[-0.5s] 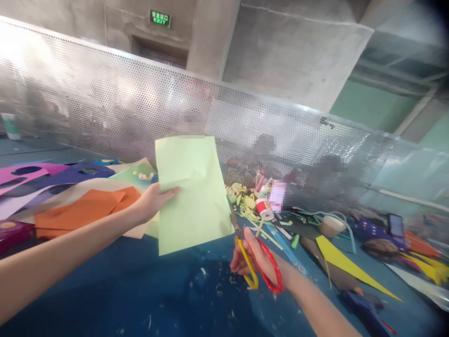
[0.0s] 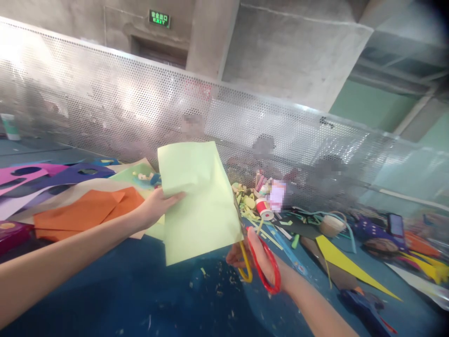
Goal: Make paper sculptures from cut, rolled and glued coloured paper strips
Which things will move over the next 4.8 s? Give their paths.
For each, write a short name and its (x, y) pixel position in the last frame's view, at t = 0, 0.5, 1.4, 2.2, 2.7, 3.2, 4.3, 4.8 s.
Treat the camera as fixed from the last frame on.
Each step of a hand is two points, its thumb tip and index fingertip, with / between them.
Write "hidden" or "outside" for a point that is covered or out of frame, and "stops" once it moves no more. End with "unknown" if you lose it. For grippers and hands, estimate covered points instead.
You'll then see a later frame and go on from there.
large light green paper sheet: (198, 202) (201, 204) (203, 204) (202, 205) (207, 213) (207, 213) (208, 215) (210, 225)
red and yellow handled scissors: (251, 249) (253, 250) (255, 248) (254, 247) (257, 244) hidden (259, 243) (262, 244)
left hand: (185, 193)/(188, 189) (188, 197)/(191, 193) (188, 194)/(191, 191) (189, 196)/(192, 192) (193, 203)/(198, 200) (193, 204)/(198, 201) (190, 201)/(196, 197) (195, 208)/(200, 205)

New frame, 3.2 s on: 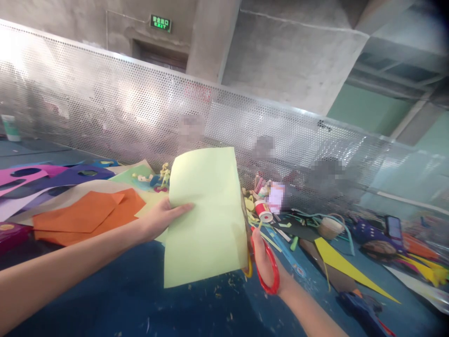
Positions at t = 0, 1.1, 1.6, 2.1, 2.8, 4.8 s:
large light green paper sheet: (206, 215) (207, 217) (209, 227) (210, 229) (211, 228) (210, 244)
left hand: (193, 205)/(198, 203) (190, 202)/(195, 199) (195, 210)/(199, 207) (197, 213)/(202, 208) (196, 214)/(202, 209) (200, 219)/(206, 214)

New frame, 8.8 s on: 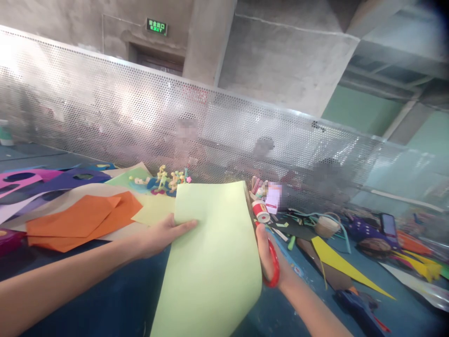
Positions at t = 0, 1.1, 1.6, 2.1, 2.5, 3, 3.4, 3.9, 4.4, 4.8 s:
large light green paper sheet: (210, 255) (192, 259) (103, 227) (108, 231) stops
red and yellow handled scissors: (264, 241) (263, 237) (323, 265) (301, 262) stops
thin light green paper strip: hidden (236, 247) (236, 247) (236, 247) (233, 249) (224, 266) (213, 250) (210, 252) (228, 291) (216, 290)
left hand: (199, 223)/(204, 222) (183, 214)/(187, 212) (122, 191)/(129, 189) unknown
right hand: (257, 225)/(236, 228) (268, 219)/(256, 243) (297, 252)/(312, 263) (295, 249)/(299, 250) (247, 249)/(238, 237) (232, 249)/(227, 251) (225, 249)/(221, 251) (217, 258)/(217, 276) (212, 263)/(216, 246) (215, 263)/(215, 266)

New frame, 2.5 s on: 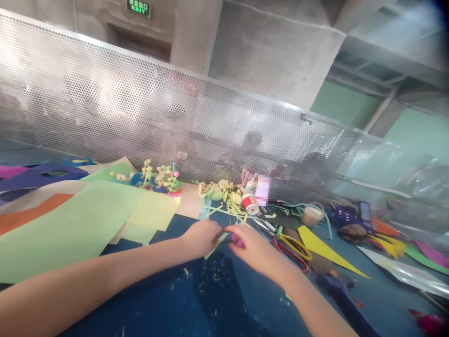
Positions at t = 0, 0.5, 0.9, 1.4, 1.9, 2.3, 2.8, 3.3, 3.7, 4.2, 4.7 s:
thin light green paper strip: (217, 244) (207, 263) (194, 247) (189, 250) (207, 291) (193, 291) (193, 288) (178, 286) (174, 285) (171, 264) (179, 238)
left hand: (216, 238)/(217, 242) (212, 248)/(211, 243) (187, 249)/(188, 258) (186, 241)/(190, 244) (192, 248)/(193, 254) (194, 253)/(194, 250) (194, 253)/(196, 247) (190, 248)/(191, 242) (191, 246)/(193, 247) (186, 228)/(186, 229) (180, 224)/(187, 213)
right hand: (234, 243)/(224, 231) (218, 244)/(214, 246) (210, 245)/(207, 246) (200, 254)/(201, 272) (195, 260)/(200, 242) (199, 259)/(199, 263) (199, 247)/(200, 246) (203, 249)/(201, 242) (195, 255)/(195, 253) (185, 283)/(197, 264) (214, 235)/(202, 230)

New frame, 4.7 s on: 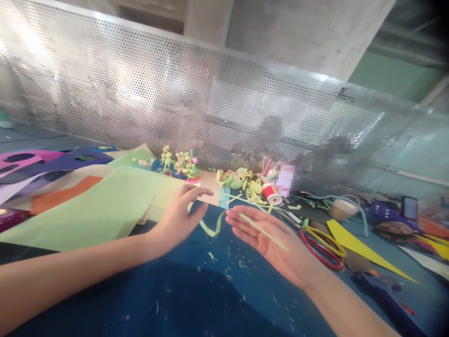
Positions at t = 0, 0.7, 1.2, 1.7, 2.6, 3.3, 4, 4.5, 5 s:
thin light green paper strip: (222, 219) (231, 228) (257, 280) (245, 281) (231, 296) (220, 294) (216, 297) (204, 288) (201, 283)
left hand: (208, 207)/(214, 197) (225, 227)/(230, 230) (221, 237)/(225, 242) (219, 235)/(221, 231) (229, 232)/(225, 222) (224, 233)/(226, 236) (229, 244)/(231, 246) (226, 235)/(223, 247) (226, 235)/(225, 236)
right hand: (249, 221)/(235, 214) (241, 234)/(237, 237) (237, 238)/(236, 241) (229, 238)/(232, 240) (236, 223)/(234, 229) (233, 236)/(227, 237) (231, 234)/(228, 227) (231, 233)/(229, 233) (228, 232)/(228, 232)

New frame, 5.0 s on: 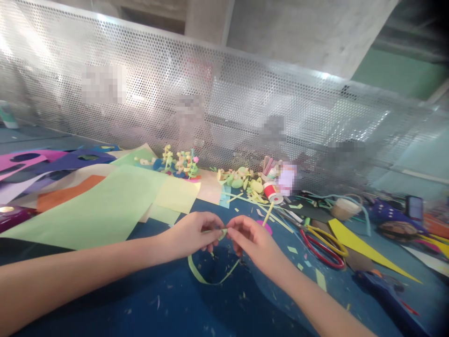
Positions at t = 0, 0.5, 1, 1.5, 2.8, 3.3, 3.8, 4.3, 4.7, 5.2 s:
thin light green paper strip: (201, 279) (196, 278) (195, 274) (195, 269) (190, 268) (192, 269) (195, 269) (195, 266) stops
left hand: (225, 232)/(225, 233) (227, 240)/(225, 237) (221, 233)/(222, 235) (217, 235)/(222, 234) (224, 237)/(226, 238) (224, 238)/(229, 239) (230, 238)/(229, 243) (229, 238)/(233, 237) (227, 238)/(227, 235) (227, 237)/(223, 239)
right hand: (227, 229)/(227, 229) (225, 232)/(228, 236) (225, 235)/(228, 237) (228, 234)/(226, 236) (235, 235)/(236, 241) (235, 232)/(234, 240) (233, 232)/(233, 241) (234, 227)/(234, 237) (235, 228)/(235, 234) (232, 230)/(231, 237)

